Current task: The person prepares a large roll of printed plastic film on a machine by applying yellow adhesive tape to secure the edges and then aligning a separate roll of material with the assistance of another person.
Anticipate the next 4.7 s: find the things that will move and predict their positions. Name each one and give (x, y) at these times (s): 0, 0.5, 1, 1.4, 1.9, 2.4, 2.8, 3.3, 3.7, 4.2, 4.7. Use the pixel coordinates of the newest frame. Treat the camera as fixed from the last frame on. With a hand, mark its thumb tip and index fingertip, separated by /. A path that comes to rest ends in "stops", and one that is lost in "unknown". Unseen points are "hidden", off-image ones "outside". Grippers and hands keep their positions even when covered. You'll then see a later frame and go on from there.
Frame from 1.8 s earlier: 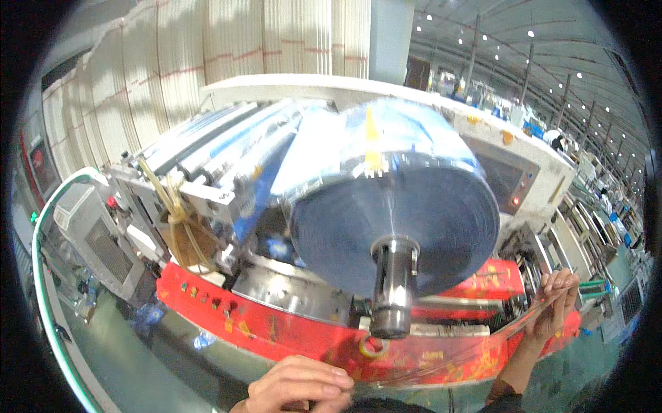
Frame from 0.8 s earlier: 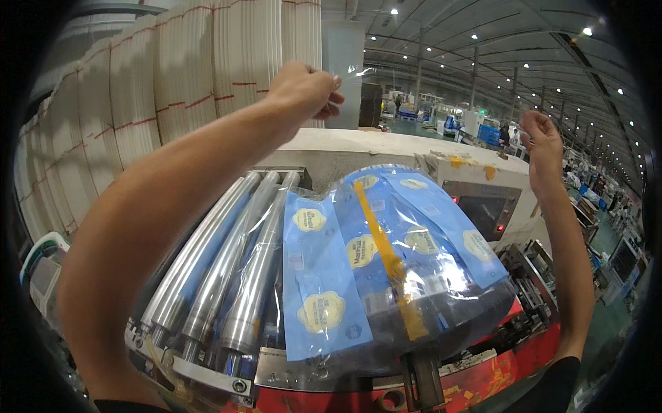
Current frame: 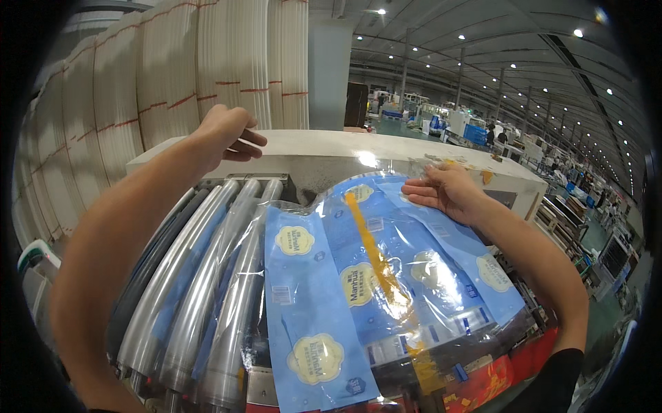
strip of clear adhesive tape: (341, 153) (348, 154) (381, 134) (414, 136) (454, 168) (458, 157) (455, 136) (459, 34) (388, 57) (358, 87) (396, 78)
left hand: (251, 119)/(254, 127) (269, 127)/(271, 134) (274, 128)/(273, 135) (303, 138)/(306, 148) (347, 175)/(346, 182) (362, 169)/(358, 174) (343, 132)/(340, 139) outside outside outside unknown
right hand: (429, 165)/(420, 173) (440, 173)/(429, 184) (484, 119)/(480, 123) (526, 115)/(519, 118) (547, 142)/(540, 146) (551, 140)/(545, 145) (556, 145)/(551, 144) (527, 137)/(518, 139) (487, 188)/(470, 187) (453, 167)/(440, 163) (475, 141)/(468, 138)

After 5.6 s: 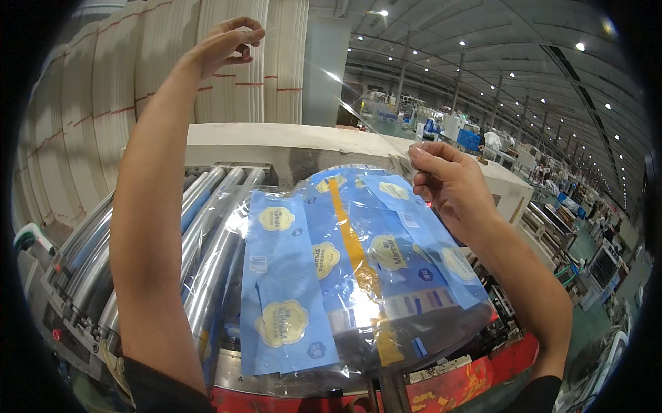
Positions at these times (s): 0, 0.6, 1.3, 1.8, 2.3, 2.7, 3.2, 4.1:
strip of clear adhesive tape: (336, 88) (348, 66) (342, 88) (333, 158) (328, 176) (332, 180) (331, 181) (334, 187)
left hand: (268, 32)/(259, 38) (268, 1)/(260, 5) (282, 20)/(275, 21) (306, 113)/(299, 113) (314, 137)/(310, 134) (317, 142)/(314, 140) (323, 142)/(319, 140) (320, 130)/(316, 129)
right hand: (416, 151)/(416, 151) (426, 132)/(423, 133) (410, 165)/(404, 170) (372, 206)/(378, 192) (359, 219)/(356, 221) (359, 220)/(357, 224) (356, 225)/(359, 227) (319, 198)/(321, 188)

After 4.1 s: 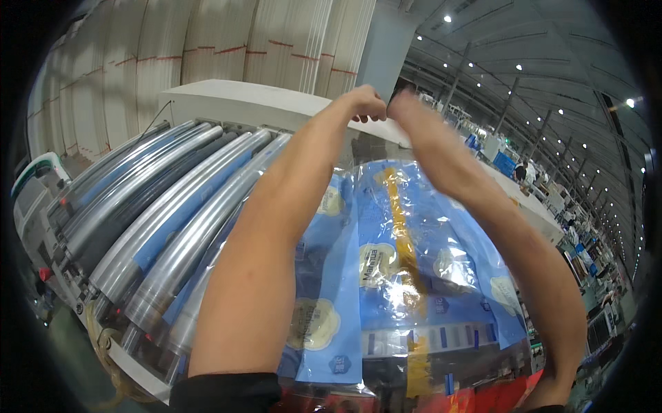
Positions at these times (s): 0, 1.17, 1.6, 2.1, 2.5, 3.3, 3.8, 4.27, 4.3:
strip of clear adhesive tape: (391, 181) (388, 184) (401, 181) (412, 189) (418, 193) (404, 192) hidden hidden hidden
large roll of blue printed plastic film: (414, 289) (406, 277) (415, 276) (420, 281) (422, 274) (411, 278) (401, 266) (390, 251) (393, 253)
left hand: (385, 118)/(380, 115) (391, 99)/(387, 95) (392, 104)/(385, 99) (401, 120)/(391, 129) (399, 127)/(399, 125) (400, 123)/(399, 120) (380, 120)/(380, 115) (362, 112)/(365, 97) (371, 110)/(374, 96)
right hand: (384, 190)/(383, 179) (381, 151)/(389, 160) (400, 139)/(402, 145) (413, 130)/(411, 136) (423, 127)/(424, 124) (410, 112)/(410, 119) (399, 137)/(409, 135) (379, 133)/(385, 132) (391, 135)/(397, 131)

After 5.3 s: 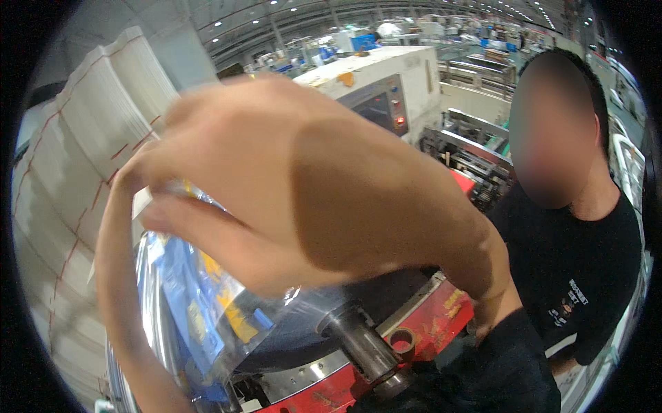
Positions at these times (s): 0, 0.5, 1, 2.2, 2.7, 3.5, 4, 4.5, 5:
large roll of blue printed plastic film: (264, 305) (275, 251) (290, 249) (294, 256) (293, 250) (302, 242) (300, 253) (304, 249) (301, 243)
left hand: (180, 153)/(181, 157) (169, 156)/(175, 165) (168, 159)/(174, 164) (187, 168)/(186, 168) (230, 165)/(227, 169) (265, 157)/(258, 153) (248, 161)/(244, 157) (239, 156)/(225, 158) (239, 135)/(221, 154)
right hand: (186, 230)/(220, 199) (232, 344)/(221, 318) (235, 358)/(216, 327) (433, 388)/(413, 318) (388, 289)/(414, 204) (373, 395)/(342, 377) (341, 400)/(332, 393) (489, 233)/(480, 231) (483, 211)/(493, 198)

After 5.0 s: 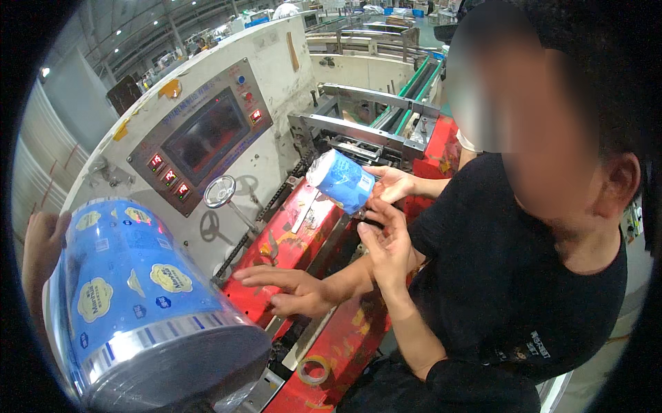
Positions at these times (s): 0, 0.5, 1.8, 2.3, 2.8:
large roll of blue printed plastic film: (150, 310) (152, 303) (128, 323) stops
toilet paper roll in blue wrapper: (341, 182) (334, 172) (151, 214) (149, 227) (144, 233)
left hand: (63, 211)/(58, 235) (70, 204)/(70, 212) (139, 227)/(140, 175) (142, 237)/(139, 185) (140, 242)/(140, 188)
right hand: (360, 226)/(376, 203) (334, 202)/(358, 150) (170, 207)/(191, 156) (164, 211)/(192, 166) (179, 211)/(192, 179)

